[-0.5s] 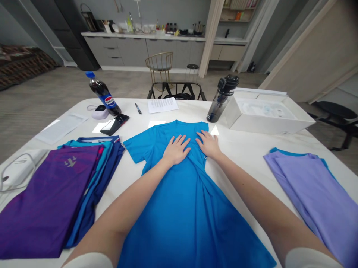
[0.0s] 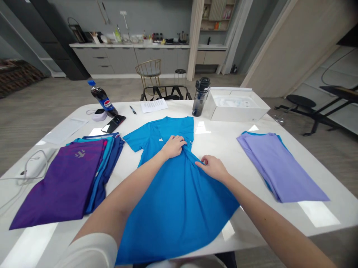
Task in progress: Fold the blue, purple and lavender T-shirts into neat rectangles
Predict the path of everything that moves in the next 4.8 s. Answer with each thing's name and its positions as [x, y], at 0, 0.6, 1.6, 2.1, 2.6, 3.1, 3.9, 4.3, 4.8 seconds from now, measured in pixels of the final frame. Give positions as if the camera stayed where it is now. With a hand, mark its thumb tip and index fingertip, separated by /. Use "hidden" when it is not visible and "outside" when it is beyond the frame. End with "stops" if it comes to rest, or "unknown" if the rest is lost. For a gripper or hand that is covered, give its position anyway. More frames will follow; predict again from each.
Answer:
blue T-shirt: [173, 186] [180, 192] [169, 185] [169, 178] [169, 171] [168, 171] [167, 166] [176, 169] [176, 167]
left hand: [181, 146]/[187, 145] [192, 153]/[196, 152] [187, 195]/[187, 184] [164, 130]/[161, 126] [165, 125]/[164, 127] [140, 128]/[137, 127] [162, 112]/[161, 114] [172, 124]/[175, 122] [169, 117]/[169, 118]
right hand: [197, 162]/[202, 164] [242, 203]/[238, 198] [195, 228]/[196, 224] [194, 144]/[194, 145] [192, 119]/[192, 119] [170, 120]/[169, 118] [164, 112]/[163, 112] [189, 125]/[191, 128] [190, 126]/[189, 127]

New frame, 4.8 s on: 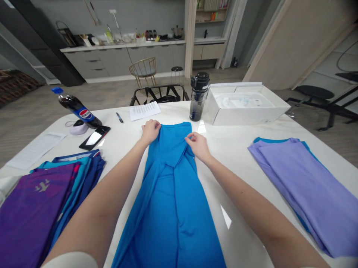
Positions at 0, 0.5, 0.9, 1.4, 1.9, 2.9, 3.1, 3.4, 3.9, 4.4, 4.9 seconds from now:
blue T-shirt: [171, 194] [174, 197] [176, 208] [177, 208] [172, 219] [174, 250] [177, 242] [178, 243] [176, 251] [176, 181] [174, 177]
left hand: [160, 125]/[161, 127] [169, 147]/[169, 139] [167, 152]/[167, 144] [148, 227]/[146, 215] outside outside outside outside outside [163, 185]/[158, 182] [153, 165]/[159, 156]
right hand: [186, 137]/[186, 138] [180, 150]/[179, 142] [179, 159]/[179, 149] [184, 159]/[186, 153] [152, 232]/[147, 224] outside/[186, 265] outside outside outside [193, 177]/[198, 175] [198, 161]/[200, 162]

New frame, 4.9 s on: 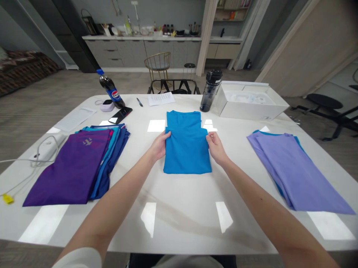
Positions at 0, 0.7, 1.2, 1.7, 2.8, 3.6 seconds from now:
blue T-shirt: [186, 144] [186, 137] [185, 132] [185, 132] [185, 134] [190, 178]
left hand: [174, 132]/[176, 129] [171, 118]/[171, 118] [172, 107]/[171, 102] [183, 122]/[183, 117] [167, 153]/[171, 152] [175, 150]/[169, 141]
right hand: [206, 135]/[207, 138] [196, 118]/[198, 119] [197, 106]/[199, 106] [188, 121]/[190, 116] [203, 153]/[203, 155] [204, 155]/[211, 150]

